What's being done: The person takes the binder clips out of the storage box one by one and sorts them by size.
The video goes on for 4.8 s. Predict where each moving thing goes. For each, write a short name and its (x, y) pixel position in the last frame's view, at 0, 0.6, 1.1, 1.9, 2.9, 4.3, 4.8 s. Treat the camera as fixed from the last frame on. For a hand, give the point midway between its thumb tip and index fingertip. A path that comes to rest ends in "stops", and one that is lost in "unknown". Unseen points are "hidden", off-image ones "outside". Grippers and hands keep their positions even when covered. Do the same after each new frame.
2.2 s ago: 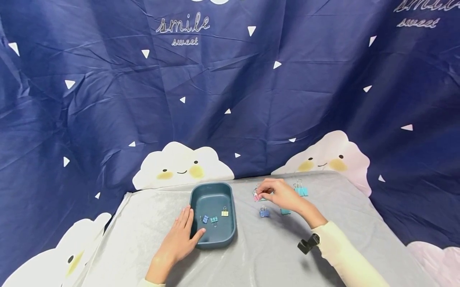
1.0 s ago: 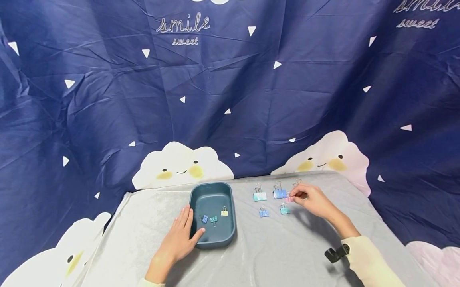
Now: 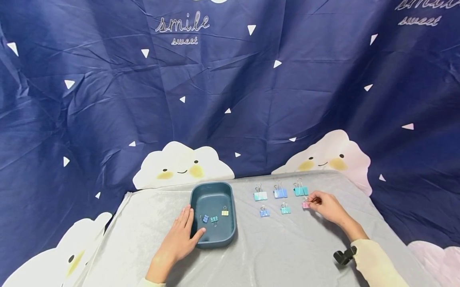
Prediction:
right hand: (313, 204) (314, 206) (314, 206) (303, 193) (249, 196) (207, 207) (210, 220)

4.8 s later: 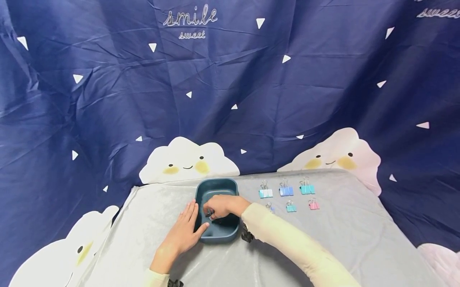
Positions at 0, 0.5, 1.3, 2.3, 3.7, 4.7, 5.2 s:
small blue binder clip: (209, 214) (213, 215) (210, 211) (221, 203) (260, 207) (274, 224) (274, 230)
right hand: (215, 217) (221, 212) (215, 208) (228, 201) (264, 205) (280, 223) (280, 228)

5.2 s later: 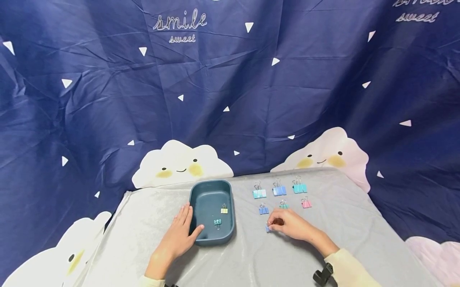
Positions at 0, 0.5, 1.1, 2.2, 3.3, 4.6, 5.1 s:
right hand: (274, 227) (274, 229) (274, 229) (264, 210) (231, 201) (218, 221) (221, 223)

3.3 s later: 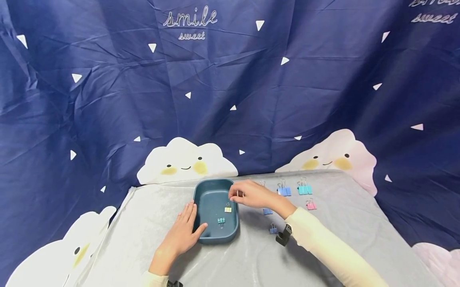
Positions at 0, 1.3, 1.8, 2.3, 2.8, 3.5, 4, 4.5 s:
small teal binder clip: (221, 221) (219, 221) (222, 224) (218, 217) (215, 209) (220, 207) (228, 203) (239, 196)
right hand: (236, 200) (223, 220) (225, 222) (220, 216) (219, 213) (224, 207) (232, 201) (243, 195)

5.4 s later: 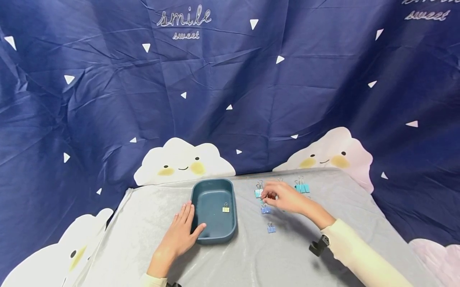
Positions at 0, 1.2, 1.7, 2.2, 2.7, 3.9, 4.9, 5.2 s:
small teal binder clip: (264, 203) (288, 214) (290, 225) stops
right hand: (268, 199) (294, 215) (296, 223) (297, 224) (298, 222) (262, 203) (220, 205) (219, 209)

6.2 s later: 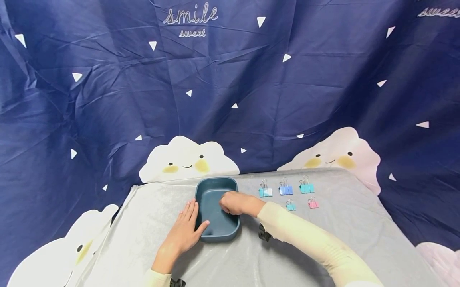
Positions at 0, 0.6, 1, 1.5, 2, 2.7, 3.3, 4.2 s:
small yellow binder clip: hidden hidden (226, 207) (229, 200) (248, 196) (279, 197) (305, 203) (320, 221)
right hand: (233, 210) (231, 209) (229, 206) (234, 200) (252, 192) (284, 195) (310, 200) (325, 217)

